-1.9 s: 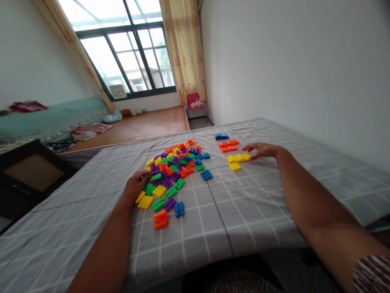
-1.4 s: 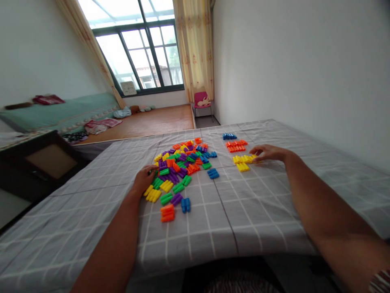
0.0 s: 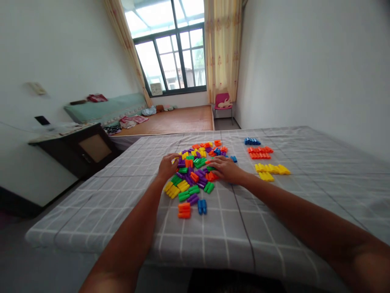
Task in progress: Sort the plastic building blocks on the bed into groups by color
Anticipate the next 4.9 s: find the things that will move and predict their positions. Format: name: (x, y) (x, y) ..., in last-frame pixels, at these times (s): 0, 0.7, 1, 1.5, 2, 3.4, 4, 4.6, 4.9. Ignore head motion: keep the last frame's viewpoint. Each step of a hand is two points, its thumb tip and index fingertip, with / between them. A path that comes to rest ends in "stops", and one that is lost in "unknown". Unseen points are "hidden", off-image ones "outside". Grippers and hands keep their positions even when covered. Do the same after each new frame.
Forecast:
yellow building block: (203, 153) (205, 151) (220, 156) (222, 161) (231, 162) (270, 166) hidden hidden hidden
left hand: (178, 160)/(182, 157) (203, 156)/(204, 149) (215, 160)/(220, 154) (221, 164)/(217, 146) (227, 160)/(222, 143) (189, 166)/(189, 160) (186, 164)/(188, 163) (185, 161)/(187, 161) (180, 155)/(182, 152)
right hand: (212, 172)/(206, 167) (221, 163)/(214, 160) (221, 157)/(219, 150) (221, 167)/(212, 155) (232, 171)/(226, 157) (261, 156)/(258, 148) (196, 154)/(195, 150) (194, 159)/(194, 157) (192, 153)/(190, 148)

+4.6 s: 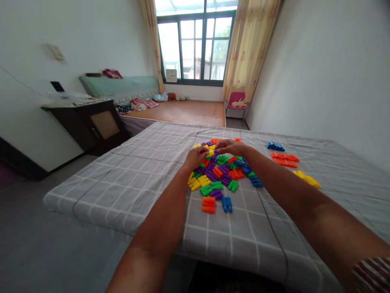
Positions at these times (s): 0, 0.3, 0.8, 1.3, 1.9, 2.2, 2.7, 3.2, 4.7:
yellow building block: (211, 149) (207, 145) (238, 142) (318, 172) (316, 178) hidden hidden hidden hidden
left hand: (208, 153)/(209, 153) (205, 145)/(206, 143) (191, 143)/(192, 145) (196, 148)/(196, 151) (197, 146)/(197, 151) (198, 148)/(199, 151) (196, 144)/(199, 146) (199, 149)/(201, 152) (210, 157)/(211, 155)
right hand: (218, 153)/(216, 150) (216, 146)/(213, 141) (240, 148)/(236, 140) (323, 177)/(313, 168) (311, 167)/(301, 159) (250, 145)/(246, 144) (228, 136)/(227, 133) (235, 140)/(234, 137) (257, 165)/(253, 161)

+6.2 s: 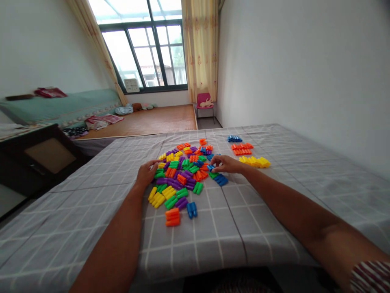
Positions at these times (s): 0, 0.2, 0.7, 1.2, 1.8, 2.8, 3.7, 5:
blue building block: (211, 168) (215, 154) (247, 136) (244, 138) (244, 138) (244, 138) hidden hidden
blue building block: hidden hidden (204, 151) (204, 151) (204, 151) (209, 164) (237, 133) (244, 137)
right hand: (213, 172)/(212, 166) (216, 158)/(216, 153) (247, 139)/(246, 135) (245, 137)/(243, 130) (225, 186)/(219, 178) (212, 161)/(207, 160) (236, 138)/(234, 131) (246, 141)/(242, 133)

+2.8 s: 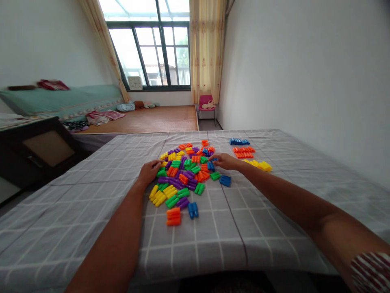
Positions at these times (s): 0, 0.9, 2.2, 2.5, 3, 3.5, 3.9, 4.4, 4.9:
blue building block: (211, 165) (239, 136) (246, 140) (246, 141) (246, 141) (246, 141) (246, 141) hidden hidden
blue building block: hidden (206, 152) (206, 152) (206, 152) (206, 152) (205, 152) (244, 130) (239, 135) (233, 139)
right hand: (214, 163)/(209, 161) (238, 141)/(236, 134) (248, 145)/(244, 137) (228, 144)/(224, 142) (207, 155)/(204, 152) (207, 156)/(203, 152) (243, 134)/(242, 130) (240, 137)/(238, 133) (234, 140)/(231, 137)

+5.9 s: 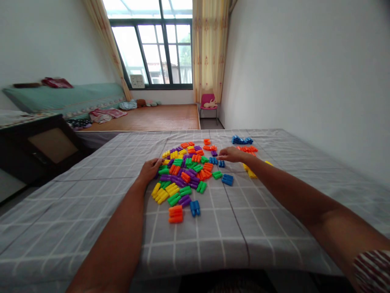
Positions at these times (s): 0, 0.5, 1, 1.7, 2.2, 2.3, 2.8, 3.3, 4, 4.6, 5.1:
blue building block: (213, 160) (217, 159) (246, 134) (245, 139) (242, 138) (242, 138) (242, 138) (242, 137) (256, 140) stops
right hand: (218, 160)/(219, 160) (220, 163)/(214, 159) (248, 134)/(250, 134) (246, 135)/(246, 136) (245, 143)/(238, 136) (245, 142)/(238, 136) (244, 141)/(238, 137) (244, 142)/(238, 135) (257, 142)/(255, 138) (255, 137)/(252, 131) (225, 182)/(224, 175)

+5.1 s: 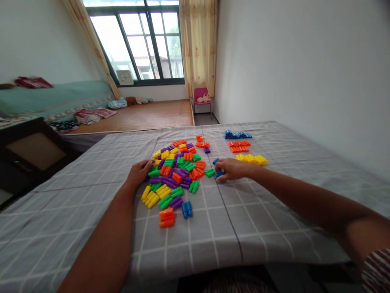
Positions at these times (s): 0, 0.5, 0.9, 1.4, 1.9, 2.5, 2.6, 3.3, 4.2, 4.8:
blue building block: (216, 161) (216, 161) (220, 157) (236, 131) (237, 132) (236, 133) (236, 133) hidden hidden hidden
blue building block: (219, 175) (225, 180) (225, 180) (225, 180) (225, 180) (225, 180) (225, 180) (240, 135) (235, 134) (235, 134)
right hand: (218, 180)/(217, 173) (221, 158)/(223, 158) (222, 161)/(218, 156) (239, 134)/(234, 130) (239, 135)/(235, 131) (230, 139)/(228, 139) (228, 156)/(224, 154) (243, 140)/(240, 137) (231, 133)/(228, 128) (189, 169)/(182, 165)

